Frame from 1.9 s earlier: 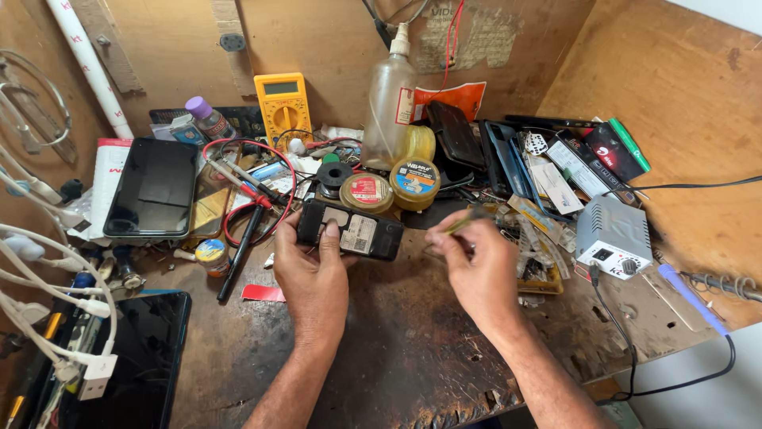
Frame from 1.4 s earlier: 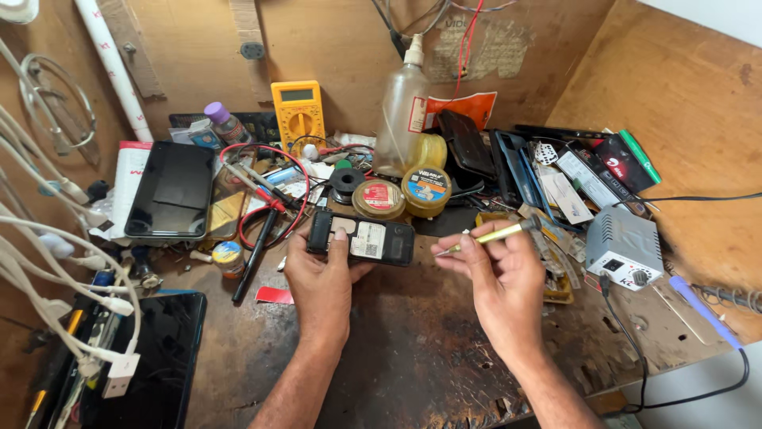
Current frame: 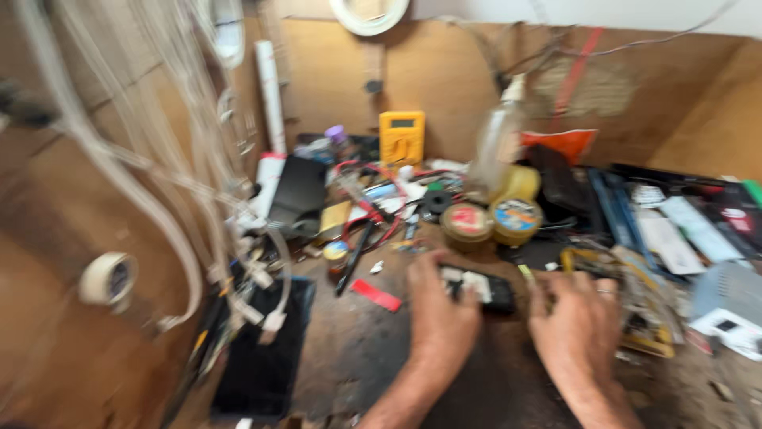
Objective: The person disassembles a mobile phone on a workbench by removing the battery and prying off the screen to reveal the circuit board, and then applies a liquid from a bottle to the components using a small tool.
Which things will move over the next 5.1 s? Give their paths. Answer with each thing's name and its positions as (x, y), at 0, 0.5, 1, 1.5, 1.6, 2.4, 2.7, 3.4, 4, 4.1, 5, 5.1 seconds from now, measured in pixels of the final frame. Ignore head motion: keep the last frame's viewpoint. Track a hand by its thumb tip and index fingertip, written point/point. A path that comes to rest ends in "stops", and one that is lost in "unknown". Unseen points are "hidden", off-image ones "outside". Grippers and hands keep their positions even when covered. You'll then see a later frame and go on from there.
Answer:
black keypad mobile phone with blue circuit board: (476, 290) (471, 290) (424, 335) (424, 335) (424, 335) (500, 279) (515, 268) (499, 260) (493, 265) (497, 267) (488, 267) (487, 265)
flat metal pry tool with blue and yellow bands: hidden hidden hidden hidden hidden (524, 251) (567, 273) (613, 289) (553, 288) (541, 279) (524, 280) (520, 282)
left hand: (471, 288)/(441, 255) (492, 297)/(453, 264) (302, 282)/(305, 267) (261, 300)/(254, 275) (262, 294)/(257, 271) (511, 255)/(502, 226) (489, 267)/(479, 250) (495, 256)/(491, 268) (479, 268)/(469, 249) (480, 272)/(467, 250) (488, 276)/(475, 234) (487, 276)/(475, 233)
right hand: (536, 283)/(547, 279) (513, 297)/(521, 270) (454, 312)/(457, 292) (418, 329)/(419, 312) (420, 327)/(420, 310) (528, 252)/(513, 250) (566, 272)/(557, 280) (613, 287)/(605, 284) (546, 286)/(544, 282) (532, 280)/(533, 268) (514, 272)/(517, 257) (510, 272)/(514, 257)

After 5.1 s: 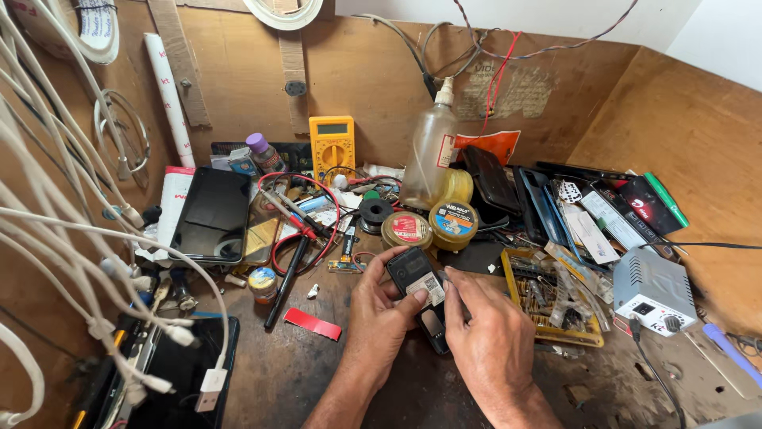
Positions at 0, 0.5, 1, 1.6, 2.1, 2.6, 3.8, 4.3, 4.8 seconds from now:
flat metal pry tool with blue and yellow bands: (458, 298) (475, 309) (470, 307) (468, 294) (470, 306) (470, 302) (483, 333) (481, 315) (474, 321)
left hand: (426, 294)/(410, 248) (425, 296)/(409, 251) (417, 289)/(407, 251) (416, 288)/(405, 251) (417, 289)/(407, 252) (413, 287)/(401, 252) stops
right hand: (448, 288)/(451, 272) (453, 282)/(446, 280) (453, 288)/(450, 281) (447, 288)/(449, 270) (448, 284)/(443, 282) (468, 306)/(467, 288) (461, 306)/(456, 298) (462, 307)/(462, 292) (458, 306)/(457, 290)

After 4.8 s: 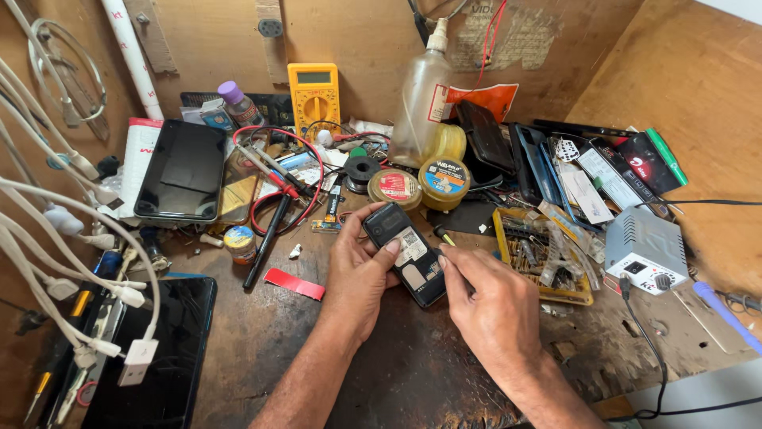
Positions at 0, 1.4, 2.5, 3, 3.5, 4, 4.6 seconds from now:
black keypad mobile phone with blue circuit board: (406, 254) (386, 250) (400, 263) (407, 265) (407, 264) (402, 263) (411, 271)
flat metal pry tool with blue and yellow bands: (462, 278) (499, 248) (466, 280) (446, 244) (429, 232) (421, 247) (440, 252)
left hand: (398, 241)/(386, 206) (388, 237)/(395, 214) (341, 206)/(368, 217) (361, 203)/(377, 215) (364, 203)/(383, 214) (363, 203)/(385, 214) (358, 204)/(386, 218)
right hand: (447, 263)/(446, 246) (486, 240)/(487, 244) (429, 281)/(434, 297) (440, 240)/(433, 235) (408, 233)/(410, 219) (410, 240)/(409, 220) (411, 233)/(406, 232)

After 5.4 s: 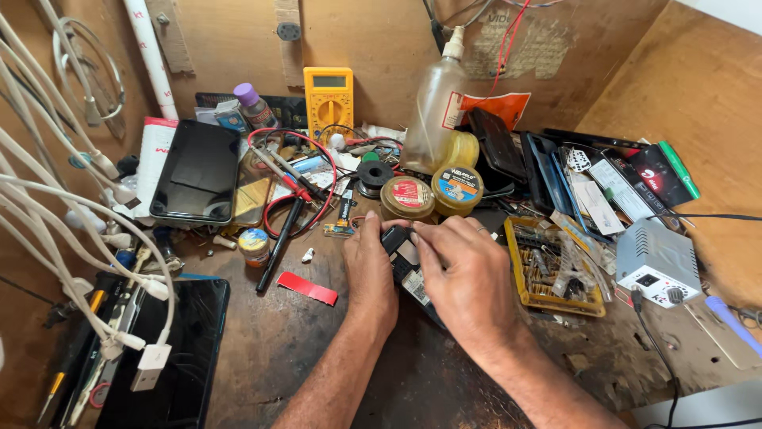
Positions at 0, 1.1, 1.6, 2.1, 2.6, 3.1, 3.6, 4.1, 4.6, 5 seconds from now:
black keypad mobile phone with blue circuit board: (411, 274) (406, 277) (425, 290) (426, 288) (421, 283) (420, 287) (416, 283) (440, 271) (441, 276) (434, 271)
flat metal pry tool with blue and yellow bands: (436, 253) hidden (447, 264) (464, 263) (470, 296) (478, 298) (468, 298) (505, 271) (528, 244) (568, 251)
black phone rear housing frame: hidden hidden hidden hidden hidden hidden hidden (466, 265) (526, 243) (529, 231)
left hand: (369, 214)/(405, 226) (363, 218)/(405, 231) (368, 216)/(405, 233) (368, 205)/(402, 232) (366, 208)/(400, 230) (356, 207)/(394, 229) (352, 210)/(393, 226) (408, 226)/(437, 225) (413, 232)/(437, 224) (402, 229)/(429, 211)
right hand: (419, 244)/(418, 227) (419, 246)/(418, 236) (425, 241)/(421, 240) (459, 268)/(460, 257) (456, 282)/(457, 272) (453, 273)/(447, 274) (415, 329)/(446, 280) (448, 293)/(469, 278) (466, 277)/(488, 273) (501, 261)/(519, 263)

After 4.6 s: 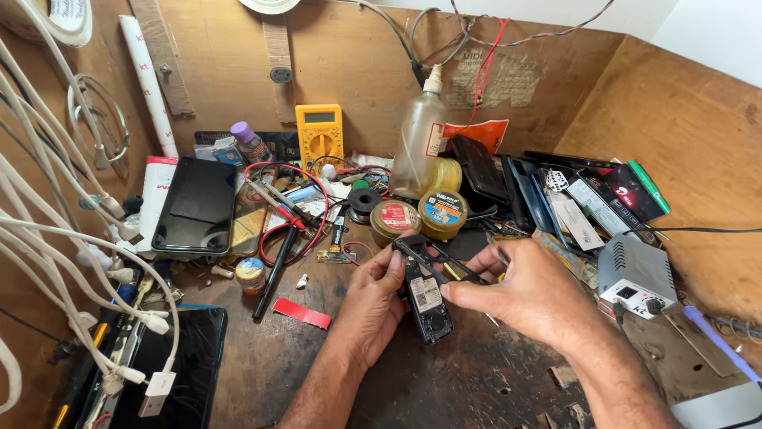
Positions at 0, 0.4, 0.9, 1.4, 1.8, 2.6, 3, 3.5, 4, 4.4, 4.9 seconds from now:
black keypad mobile phone with blue circuit board: (425, 292) (418, 288) (416, 286) (414, 290) (414, 291) (412, 285) (413, 285) (439, 268) (470, 280) (457, 286) (435, 258)
flat metal pry tool with blue and yellow bands: (502, 259) (542, 263) (541, 275) (537, 279) (537, 281) (550, 289) (517, 317) (522, 323) (545, 276) (510, 271) (508, 299)
black phone rear housing frame: (450, 262) (466, 251) (500, 271) (497, 275) (495, 278) (472, 252) stops
left hand: (397, 252)/(420, 243) (387, 250)/(412, 231) (383, 249)/(409, 228) (388, 252)/(409, 229) (389, 252)/(410, 229) (376, 251)/(406, 242) (381, 249)/(408, 241) (368, 236)/(406, 241) (426, 266)/(452, 272) (433, 283)/(458, 277) (415, 263)/(433, 243)
right hand: (446, 292)/(468, 287) (481, 276)/(499, 277) (494, 288)/(532, 276) (491, 289)/(532, 276) (488, 289)/(533, 272) (502, 281)/(536, 265) (471, 297)/(472, 308) (487, 284)/(495, 293) (505, 240)/(507, 250) (474, 234)/(468, 245) (527, 238)/(473, 261)

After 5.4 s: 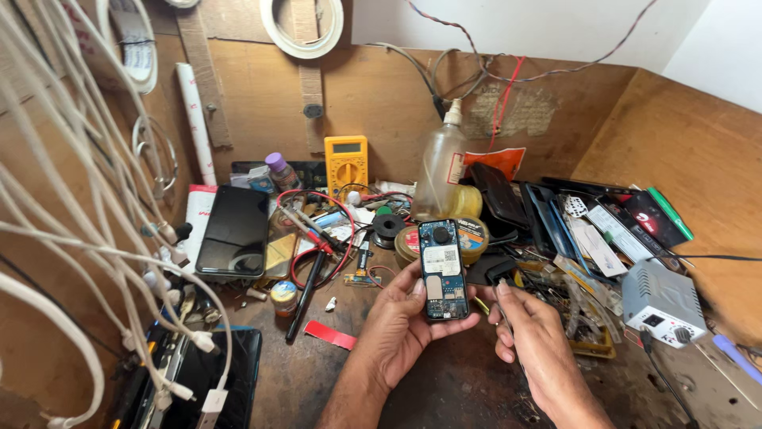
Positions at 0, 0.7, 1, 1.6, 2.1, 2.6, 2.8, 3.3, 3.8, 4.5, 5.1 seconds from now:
black keypad mobile phone with blue circuit board: (443, 271) (427, 257) (432, 263) (437, 269) (438, 270) (441, 273) (441, 272) (442, 281) (426, 283) (426, 287) (414, 292)
flat metal pry tool with blue and yellow bands: (510, 328) (496, 321) (483, 283) (488, 293) (489, 311) (491, 312) (491, 312) (476, 286) (467, 306) (485, 288) (509, 288)
phone front housing with keypad: hidden hidden hidden hidden hidden hidden hidden hidden (443, 309) (441, 305) (456, 288)
left hand: (425, 279)/(440, 254) (413, 270)/(425, 247) (418, 275)/(424, 250) (425, 282)/(428, 255) (425, 282)/(435, 253) (425, 283)/(436, 254) (425, 283)/(434, 253) (429, 294)/(432, 261) (442, 284)/(441, 268) (434, 295)/(444, 276) (393, 266)/(439, 259)
right hand: (507, 288)/(478, 298) (485, 290)/(477, 285) (474, 283)/(475, 264) (470, 282)/(472, 263) (474, 282)/(467, 270) (478, 287)/(471, 275) (476, 283)/(471, 271) (467, 284)/(469, 272) (455, 287)/(450, 276) (450, 283)/(450, 287) (473, 285)/(471, 293)

